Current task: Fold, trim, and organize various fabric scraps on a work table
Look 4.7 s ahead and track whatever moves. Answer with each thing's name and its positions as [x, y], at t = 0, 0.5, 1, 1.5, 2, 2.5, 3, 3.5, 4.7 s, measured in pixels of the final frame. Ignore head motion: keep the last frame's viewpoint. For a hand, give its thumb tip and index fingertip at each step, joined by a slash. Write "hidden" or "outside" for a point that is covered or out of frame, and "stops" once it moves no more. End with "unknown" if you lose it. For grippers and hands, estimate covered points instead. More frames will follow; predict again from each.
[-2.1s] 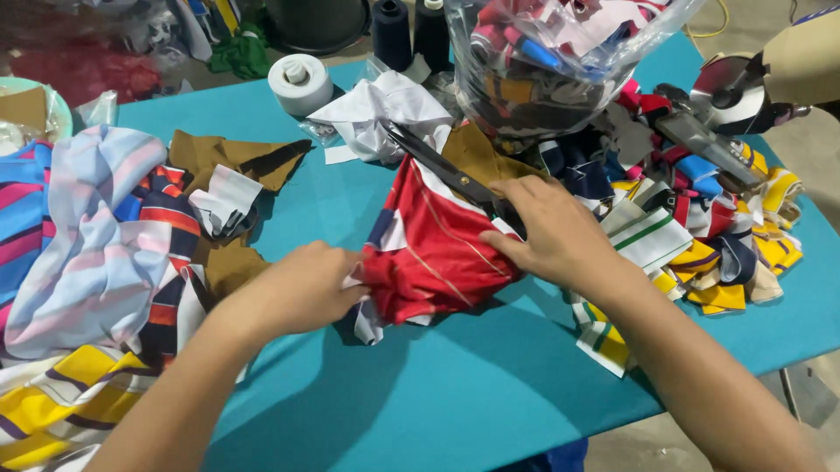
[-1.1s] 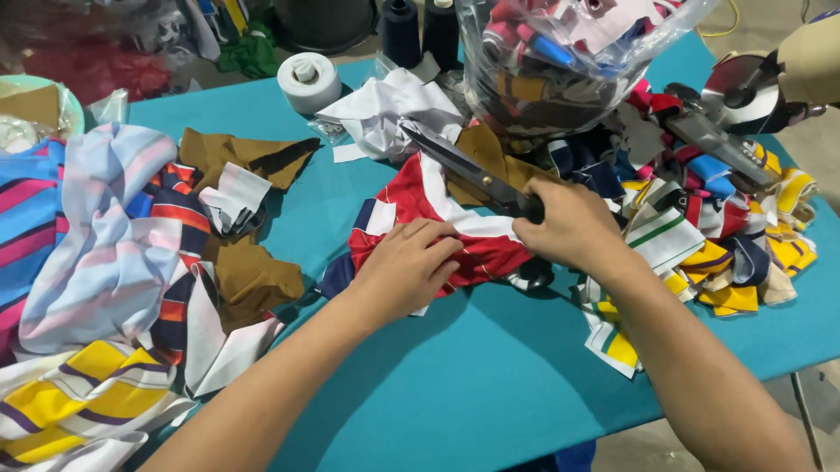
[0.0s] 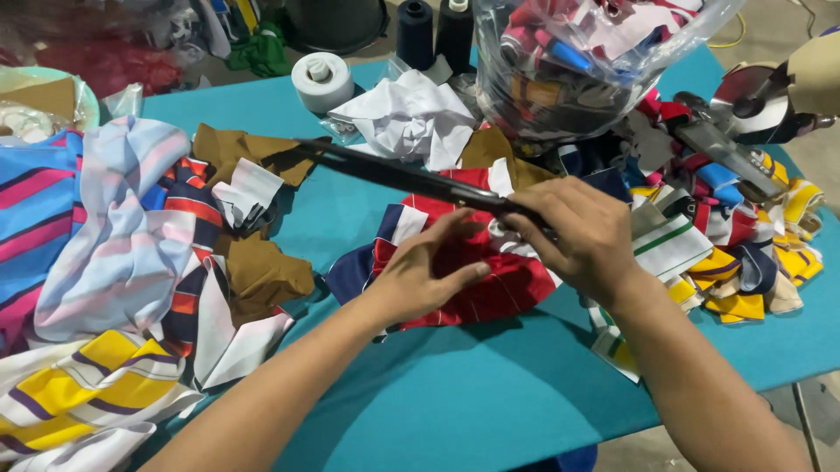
large black scissors: [453, 193] [416, 242] [397, 224] [404, 222] [483, 135] [475, 163] [462, 177] stops
red and white pinstriped fabric: [472, 256] [472, 256] [472, 256] [472, 256] [483, 274] [487, 300] [483, 265] [492, 185] [296, 228]
navy and white fabric strip: [357, 271] [357, 271] [357, 271] [357, 271] [357, 271] [371, 270] [333, 266] [423, 320] [437, 268]
left hand: [487, 272]/[475, 211] [473, 251]/[480, 209] [452, 220]/[455, 214] [448, 210]/[451, 176] [540, 358]/[552, 314] [361, 291]/[371, 254] [335, 214]/[327, 221] [447, 358]/[460, 349] [375, 291]/[375, 296]
right hand: [506, 216]/[508, 203] [476, 247]/[472, 204] [535, 206]/[525, 203] [488, 216]/[476, 192] [544, 186]/[551, 157] [545, 199]/[531, 178] [516, 222]/[500, 214] [506, 164]/[503, 150] [541, 178]/[504, 168]

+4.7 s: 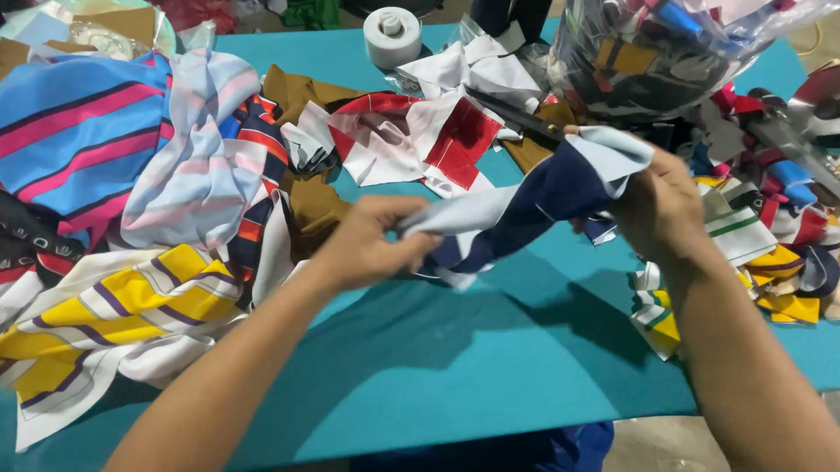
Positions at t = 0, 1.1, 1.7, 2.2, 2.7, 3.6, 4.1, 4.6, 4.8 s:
navy and white fabric strip: [532, 210] [471, 278] [533, 230] [678, 281] [624, 210] [825, 154] [574, 121] [466, 167] [451, 218]
left hand: [439, 241]/[437, 247] [359, 254]/[365, 240] [368, 176]/[360, 190] [570, 272]/[577, 179] [487, 136]/[512, 120] [800, 129]/outside [595, 44]/outside [313, 3]/[317, 5] [280, 138]/[301, 124]
right hand: [622, 148]/[580, 137] [538, 251]/[531, 241] [625, 230]/[637, 258] [642, 272]/[581, 233] [626, 264]/[590, 260] [565, 218]/[533, 193] [553, 221]/[540, 244] [574, 268]/[536, 232] [582, 250]/[561, 241]

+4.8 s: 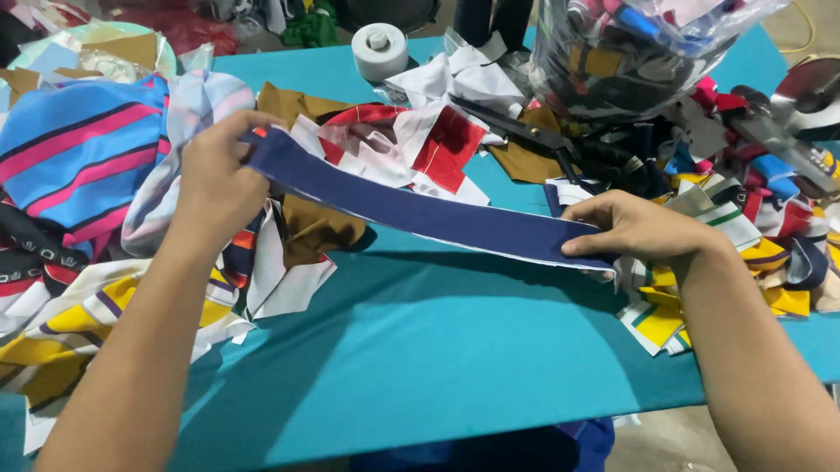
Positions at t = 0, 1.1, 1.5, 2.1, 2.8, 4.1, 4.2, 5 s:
navy and white fabric strip: [427, 216] [426, 265] [423, 265] [422, 265] [505, 255] [501, 249] [501, 248] [513, 258]
left hand: [270, 149]/[289, 134] [570, 272]/[565, 249] [553, 259]/[557, 256] [549, 252]/[556, 242] [361, 264]/[354, 245] [356, 281]/[355, 278] [359, 284]/[350, 280] [378, 308]/[398, 260]
right hand: [566, 247]/[547, 239] [576, 249]/[564, 244] [586, 248]/[576, 242] [590, 240]/[577, 236] [643, 215]/[627, 210] [679, 183]/[667, 180] [669, 190]/[666, 179] [674, 202]/[689, 165]

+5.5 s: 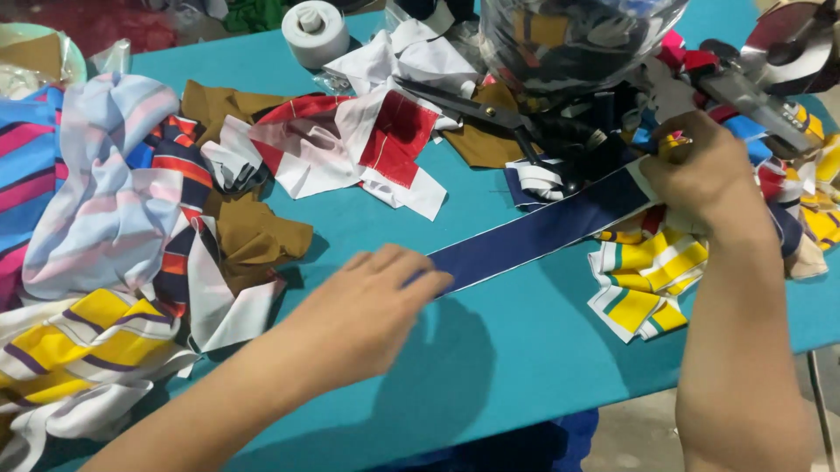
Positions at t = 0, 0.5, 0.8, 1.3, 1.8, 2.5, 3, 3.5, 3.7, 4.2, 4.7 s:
navy and white fabric strip: [505, 245] [571, 214] [490, 253] [399, 291] [408, 293] [409, 286] [406, 286] [412, 283] [416, 280] [482, 253] [481, 252]
left hand: [398, 310]/[447, 281] [563, 278]/[571, 248] [410, 276]/[414, 260] [328, 322]/[331, 317] [317, 324]/[323, 306] [330, 324]/[331, 323] [326, 320]/[328, 322] [325, 309]/[323, 316] [368, 295]/[366, 286] [462, 283]/[467, 276] [455, 287]/[479, 272]
right hand: [648, 165]/[657, 132] [656, 164]/[664, 140] [645, 159]/[638, 145] [435, 244]/[407, 227] [341, 297]/[324, 279] [477, 184]/[515, 214] [474, 216]/[470, 199] [484, 228]/[502, 254] [474, 241]/[489, 258] [497, 227]/[503, 241] [497, 235]/[504, 246]

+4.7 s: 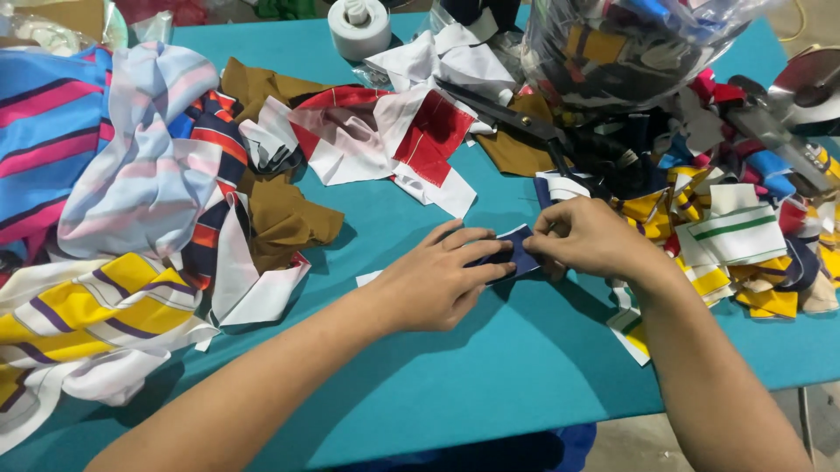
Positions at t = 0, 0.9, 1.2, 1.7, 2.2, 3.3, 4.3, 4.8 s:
navy and white fabric strip: [509, 254] [477, 267] [480, 265] [478, 267] [472, 263] [467, 252] [495, 244] [521, 229]
left hand: [481, 286]/[505, 274] [484, 276]/[478, 269] [472, 269]/[491, 247] [477, 273]/[489, 255] [481, 267]/[492, 243] [477, 238]/[483, 199] [474, 277]/[472, 280] [499, 247]/[520, 237]
right hand: [526, 239]/[531, 251] [498, 252]/[506, 262] [504, 249]/[504, 267] [502, 257]/[517, 267] [503, 254]/[509, 264] [501, 238]/[503, 225] [535, 216]/[538, 213] [532, 225]/[536, 215]

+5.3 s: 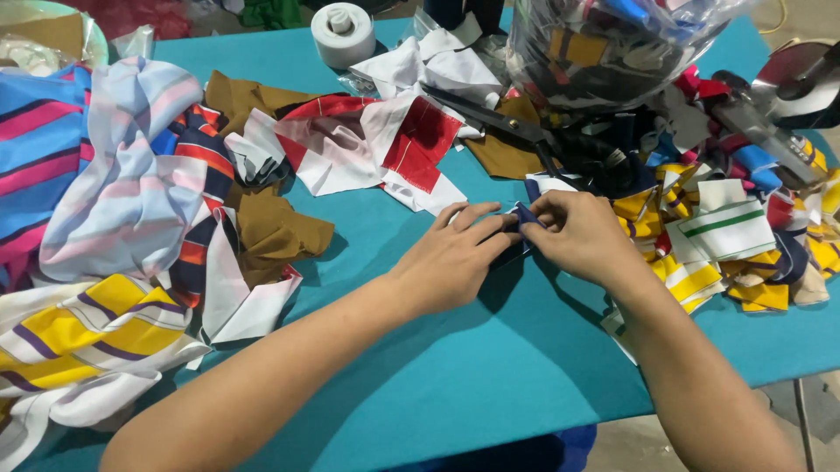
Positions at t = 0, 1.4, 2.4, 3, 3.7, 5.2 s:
navy and white fabric strip: [509, 240] [486, 249] [480, 261] [486, 254] [479, 266] [503, 256]
left hand: [486, 253]/[507, 243] [484, 257]/[499, 208] [471, 298]/[468, 312] [471, 278]/[477, 268] [478, 234]/[477, 230] [508, 258]/[517, 241]
right hand: [528, 228]/[527, 216] [518, 226]/[519, 223] [516, 210]/[515, 197] [501, 218]/[507, 205] [504, 241]/[501, 218] [515, 235]/[520, 148]

